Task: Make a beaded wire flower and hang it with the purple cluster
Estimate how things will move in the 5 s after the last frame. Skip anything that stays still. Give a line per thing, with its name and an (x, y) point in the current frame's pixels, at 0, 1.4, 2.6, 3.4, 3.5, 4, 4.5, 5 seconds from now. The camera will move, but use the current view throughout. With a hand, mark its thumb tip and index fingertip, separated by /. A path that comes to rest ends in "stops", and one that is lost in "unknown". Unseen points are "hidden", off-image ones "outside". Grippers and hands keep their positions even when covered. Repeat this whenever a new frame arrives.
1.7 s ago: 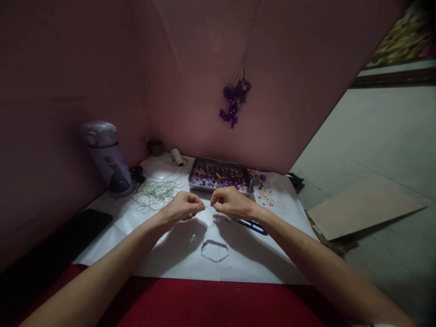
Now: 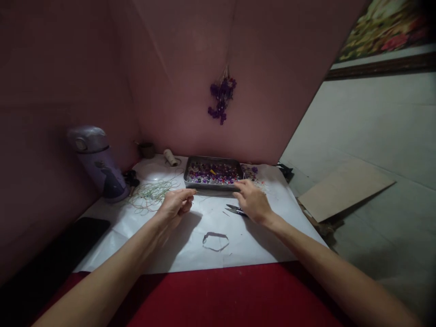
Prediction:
thin craft wire: (215, 193) (213, 203) (214, 220) (206, 208) (207, 209) (202, 210) (190, 206) (194, 202)
left hand: (199, 191)/(193, 195) (207, 198)/(206, 201) (202, 192)/(201, 197) (203, 190)/(197, 199) (205, 193)/(199, 201) (206, 192)/(202, 201) (196, 185)/(196, 189) (194, 184)/(192, 190)
right hand: (234, 195)/(229, 192) (211, 189)/(210, 194) (203, 200)/(204, 206) (206, 192)/(205, 197) (209, 192)/(206, 196) (203, 195)/(204, 199) (193, 205)/(192, 203) (195, 209)/(200, 217)

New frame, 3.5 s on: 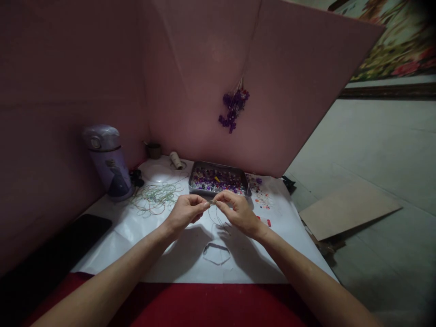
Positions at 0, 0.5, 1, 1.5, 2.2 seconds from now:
thin craft wire: (213, 220) (208, 221) (196, 215) (201, 212) (216, 219)
left hand: (214, 203)/(206, 210) (216, 203)/(210, 212) (204, 194)/(204, 198) (202, 193)/(199, 198) (210, 203)/(203, 210)
right hand: (216, 202)/(213, 206) (209, 203)/(210, 208) (200, 214)/(198, 212) (203, 220)/(207, 228) (226, 194)/(220, 204)

